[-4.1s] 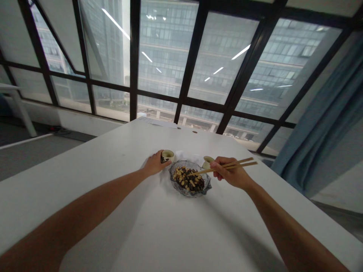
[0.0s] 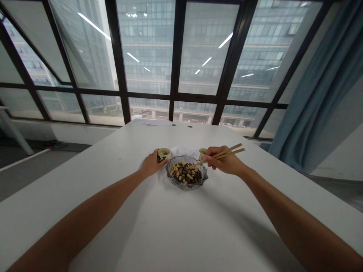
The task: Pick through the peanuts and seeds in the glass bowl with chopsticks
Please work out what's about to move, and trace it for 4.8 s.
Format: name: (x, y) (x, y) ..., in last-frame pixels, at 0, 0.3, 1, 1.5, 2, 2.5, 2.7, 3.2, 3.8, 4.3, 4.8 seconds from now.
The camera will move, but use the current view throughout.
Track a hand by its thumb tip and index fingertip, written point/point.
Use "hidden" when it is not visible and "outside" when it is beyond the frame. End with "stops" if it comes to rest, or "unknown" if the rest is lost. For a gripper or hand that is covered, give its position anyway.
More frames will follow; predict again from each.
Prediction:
pair of wooden chopsticks: (218, 156) (216, 157) (216, 154) (211, 150) (212, 149) (212, 153) (209, 155) (211, 154) (212, 153) (216, 149) (217, 150)
right hand: (199, 158)/(207, 163) (198, 159)/(205, 164) (203, 150)/(208, 158) (200, 143)/(203, 152) (204, 140)/(204, 151) (195, 153)/(203, 161) (196, 154)/(202, 161) (196, 157)/(202, 161) (197, 152)/(204, 160) (208, 140)/(209, 151) (207, 142)/(211, 153)

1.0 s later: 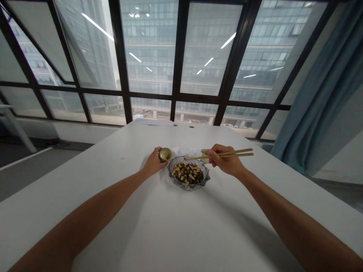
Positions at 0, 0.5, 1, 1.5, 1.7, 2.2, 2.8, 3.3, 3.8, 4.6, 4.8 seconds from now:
right hand: (205, 150)/(210, 159) (203, 143)/(205, 152) (207, 141)/(206, 151) (198, 153)/(205, 161) (199, 154)/(205, 161) (199, 157)/(204, 162) (200, 153)/(207, 161) (211, 140)/(212, 152) (210, 143)/(213, 154) (210, 142)/(213, 153) (212, 140)/(212, 151)

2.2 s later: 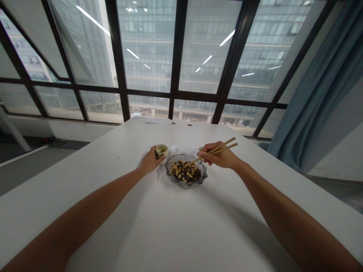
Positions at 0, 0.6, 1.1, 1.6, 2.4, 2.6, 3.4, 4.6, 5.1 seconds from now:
pair of wooden chopsticks: (211, 153) (213, 152) (217, 147) (217, 148) (217, 148) (217, 147) (214, 145) (208, 153) (220, 149)
right hand: (196, 155)/(202, 160) (198, 150)/(205, 158) (208, 138)/(209, 149) (208, 140)/(211, 151) (208, 140)/(211, 151) (209, 137)/(210, 148) (210, 136)/(204, 146) (196, 149)/(201, 159) (211, 137)/(213, 154)

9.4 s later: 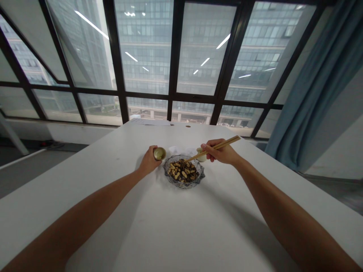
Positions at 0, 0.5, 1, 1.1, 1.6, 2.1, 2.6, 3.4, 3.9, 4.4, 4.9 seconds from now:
pair of wooden chopsticks: (212, 150) (216, 155) (224, 169) (222, 169) (223, 169) (223, 168) (224, 162) (227, 165) (219, 167) (217, 167) (219, 162)
left hand: (161, 161)/(158, 148) (161, 155)/(152, 147) (178, 154)/(175, 143) (177, 154)/(175, 143) (176, 154)/(182, 146) (173, 151)/(172, 141) (190, 155)/(191, 144) (189, 155)/(188, 145) (163, 154)/(158, 142) (160, 160)/(159, 147) (162, 160)/(158, 146)
right hand: (200, 146)/(205, 155) (208, 147)/(207, 157) (218, 159)/(212, 167) (218, 159)/(212, 167) (219, 159)/(212, 167) (220, 158)/(213, 164) (222, 154)/(216, 159) (221, 155)/(213, 162) (212, 157)/(208, 167) (206, 161)/(208, 173) (210, 155)/(210, 162)

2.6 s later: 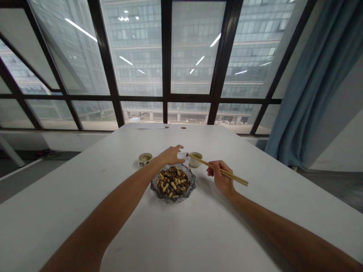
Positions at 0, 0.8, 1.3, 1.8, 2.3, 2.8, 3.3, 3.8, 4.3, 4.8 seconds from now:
pair of wooden chopsticks: (218, 169) (220, 173) (211, 176) (207, 178) (210, 171) (214, 170) (216, 166) (209, 171) (211, 173) (205, 177)
left hand: (183, 162)/(184, 148) (182, 161)/(181, 150) (153, 162)/(148, 149) (150, 168)/(149, 154) (152, 168)/(148, 154) (152, 163)/(145, 155) (158, 172)/(147, 178) (159, 171)/(149, 180) stops
right hand: (215, 161)/(209, 165) (213, 163)/(205, 170) (202, 166)/(200, 176) (195, 172)/(198, 184) (199, 163)/(201, 170) (201, 162)/(204, 174) (202, 159)/(204, 169) (197, 167)/(201, 177) (197, 169)/(201, 177) (192, 173)/(196, 179)

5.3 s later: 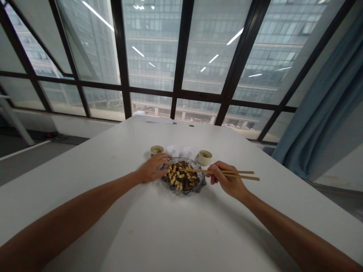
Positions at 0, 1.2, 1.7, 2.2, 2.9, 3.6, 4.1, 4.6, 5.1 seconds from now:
left hand: (167, 171)/(170, 167) (167, 169)/(172, 166) (167, 169)/(172, 167) (166, 169)/(172, 166) (167, 170)/(171, 166) (187, 155)/(187, 148) (189, 155)/(192, 143) stops
right hand: (209, 165)/(209, 174) (207, 170)/(208, 178) (211, 163)/(211, 173) (204, 174)/(207, 181) (212, 161)/(214, 171) (207, 169)/(209, 178) (208, 168)/(210, 177) (209, 166)/(209, 177) (204, 169)/(206, 178)

